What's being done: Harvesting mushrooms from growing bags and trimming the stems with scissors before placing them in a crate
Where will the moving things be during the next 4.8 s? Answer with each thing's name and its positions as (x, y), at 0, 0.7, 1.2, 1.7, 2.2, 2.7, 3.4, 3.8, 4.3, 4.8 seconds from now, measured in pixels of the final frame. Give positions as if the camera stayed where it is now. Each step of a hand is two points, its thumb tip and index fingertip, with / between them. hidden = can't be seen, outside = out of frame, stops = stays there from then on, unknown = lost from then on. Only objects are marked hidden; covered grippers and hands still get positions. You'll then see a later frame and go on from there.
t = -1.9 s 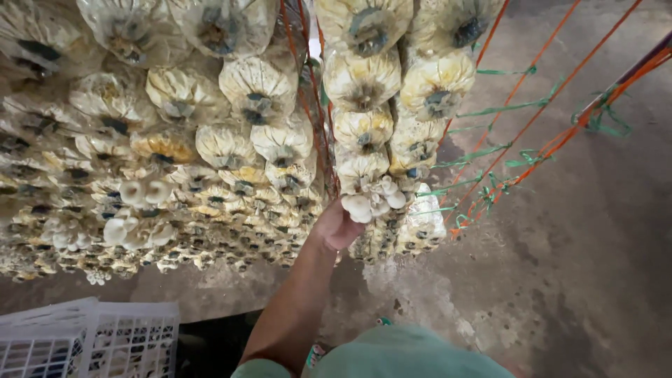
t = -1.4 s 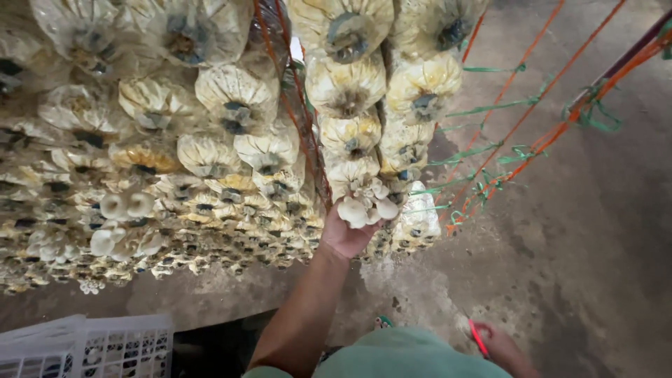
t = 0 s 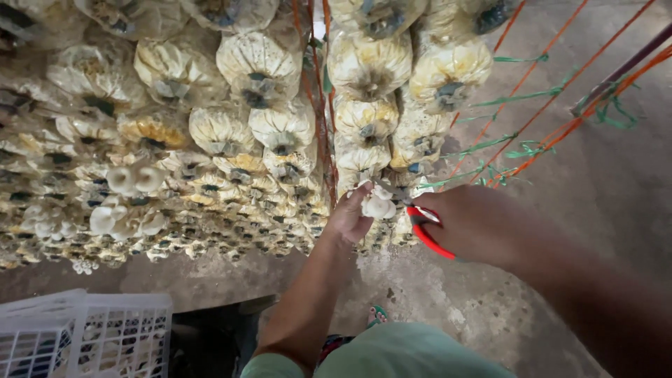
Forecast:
red-handled scissors: (418, 218) (410, 208) (404, 214) (418, 198) (438, 204) (397, 230) (433, 182) (421, 250) (422, 262) (318, 236)
large cluster of white oyster mushrooms: (376, 201) (370, 197) (362, 199) (365, 200) (367, 201) (366, 202) (370, 207) (369, 231) (330, 246) (277, 267)
left hand: (375, 187)/(379, 189) (367, 184)/(370, 187) (359, 185)/(364, 187) (362, 190)/(363, 192) (366, 196)/(365, 193) (366, 191)/(365, 197) (370, 201)/(368, 205) (371, 225)/(360, 232) (317, 246)/(322, 241) (262, 278)/(272, 274)
right hand: (425, 225)/(422, 218) (413, 193)/(410, 201) (402, 208)/(397, 209) (411, 207)/(402, 202) (432, 222)/(414, 197) (404, 247)/(388, 209) (433, 201)/(414, 190) (425, 255)/(430, 251) (411, 285)/(413, 246) (314, 271)/(310, 234)

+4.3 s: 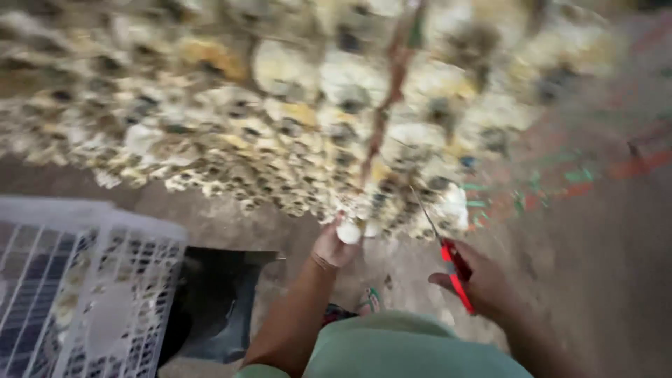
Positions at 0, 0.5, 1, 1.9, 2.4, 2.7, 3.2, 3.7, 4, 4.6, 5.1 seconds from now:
red-handled scissors: (449, 257) (350, 205) (242, 220) (72, 337) (8, 335) outside outside (24, 309) (16, 307) (13, 313) (42, 307)
large cluster of white oyster mushrooms: (352, 218) (301, 225) (229, 260) (109, 350) (42, 352) (14, 357) outside outside outside outside outside
left hand: (339, 215)/(345, 211) (284, 232)/(293, 230) (220, 275)/(213, 266) (149, 348)/(138, 340) (49, 372)/(76, 335) (31, 374)/(41, 341) outside outside outside outside outside
right hand: (432, 276)/(442, 239) (337, 238)/(342, 201) (241, 251)/(231, 222) (100, 355)/(42, 340) (26, 349)/outside outside outside (71, 300)/outside (67, 300)/outside (51, 308)/outside (76, 300)/(13, 307)

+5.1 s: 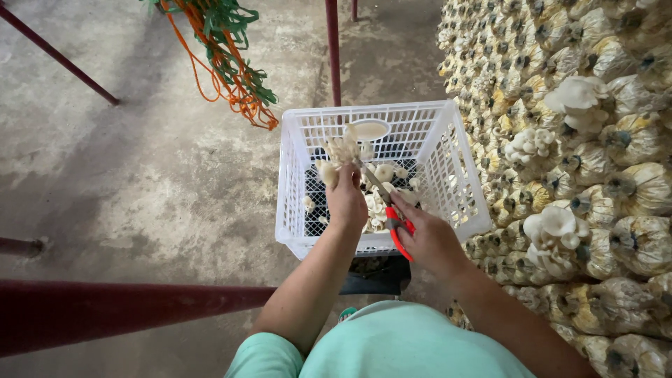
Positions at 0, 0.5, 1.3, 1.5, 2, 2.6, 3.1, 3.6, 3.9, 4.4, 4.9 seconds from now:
left hand: (353, 162)/(352, 166) (352, 161)/(352, 159) (334, 163)/(346, 167) (339, 164)/(350, 170) (341, 165)/(353, 171) (341, 162)/(353, 170) (345, 162)/(357, 169) (346, 164)/(352, 169) (331, 156)/(342, 160) (337, 157)/(351, 163) (346, 163)/(350, 174)
right hand: (400, 232)/(392, 194) (396, 233)/(392, 194) (391, 237)/(393, 204) (390, 232)/(392, 200) (390, 236)/(393, 202) (387, 239)/(390, 204) (388, 235)/(390, 199) (395, 239)/(390, 203) (388, 239)/(391, 207) stops

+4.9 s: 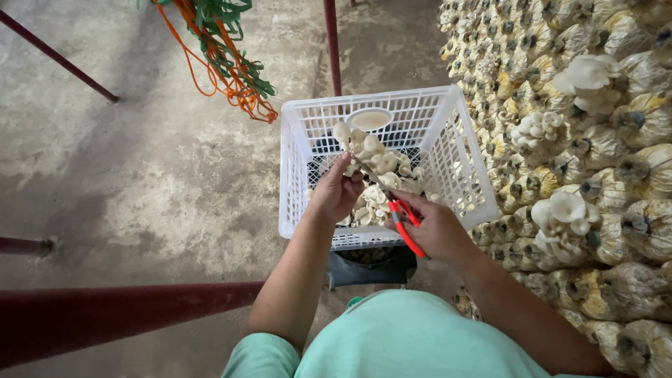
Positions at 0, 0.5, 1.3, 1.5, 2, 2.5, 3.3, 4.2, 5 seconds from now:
red-handled scissors: (396, 207) (397, 210) (402, 216) (404, 216) (402, 218) (402, 220) (407, 220) (403, 213) (424, 226)
large cluster of white oyster mushrooms: (355, 146) (350, 147) (357, 147) (364, 148) (364, 150) (365, 155) (364, 168) (340, 210) hidden
left hand: (346, 155)/(351, 166) (342, 153)/(349, 165) (354, 158)/(363, 168) (356, 160)/(364, 173) (342, 155)/(360, 170) (343, 155)/(362, 167) (347, 162)/(359, 178) (334, 201)/(341, 212) (371, 249)/(369, 249)
right hand: (388, 230)/(391, 195) (391, 229)/(393, 195) (396, 220)/(394, 210) (400, 218)/(395, 212) (393, 229)/(393, 206) (394, 229)/(394, 205) (401, 227)/(396, 208) (402, 233)/(398, 198) (425, 225)/(415, 221)

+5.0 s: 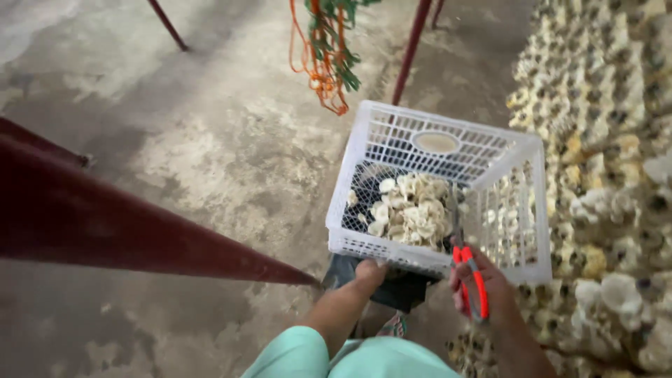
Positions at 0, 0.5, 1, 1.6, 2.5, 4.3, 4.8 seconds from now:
red-handled scissors: (463, 260) (422, 236) (418, 227) (412, 214) outside hidden hidden
left hand: (388, 265)/(384, 265) (376, 262)/(375, 268) (353, 206)/(354, 213) (364, 207)/(364, 208) (357, 217)/(363, 214) outside outside
right hand: (465, 260)/(454, 253) (416, 225)/(411, 223) unknown

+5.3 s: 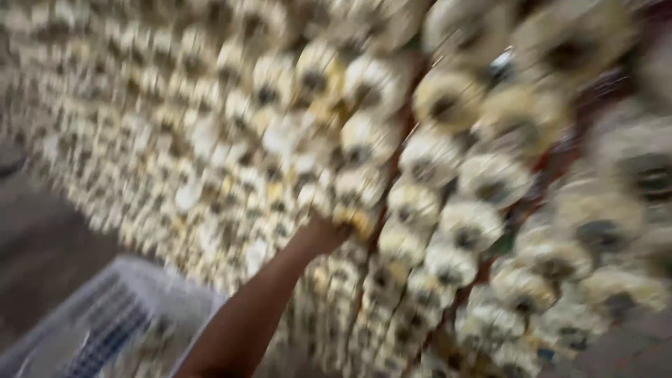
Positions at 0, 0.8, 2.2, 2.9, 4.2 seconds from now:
red-handled scissors: hidden (362, 308) (388, 288) (388, 341) (338, 289)
small two-capped mushroom cluster: (345, 252) (341, 253) (342, 260) (323, 302) (324, 243)
left hand: (356, 231)/(346, 225) (351, 232)/(349, 242) (344, 244)/(346, 252) (320, 279)/(328, 288) (321, 220)/(318, 229)
right hand: (442, 353)/(441, 329) (357, 315)/(362, 297) (397, 305)/(388, 279) (389, 353)/(382, 321) (337, 285)/(335, 295)

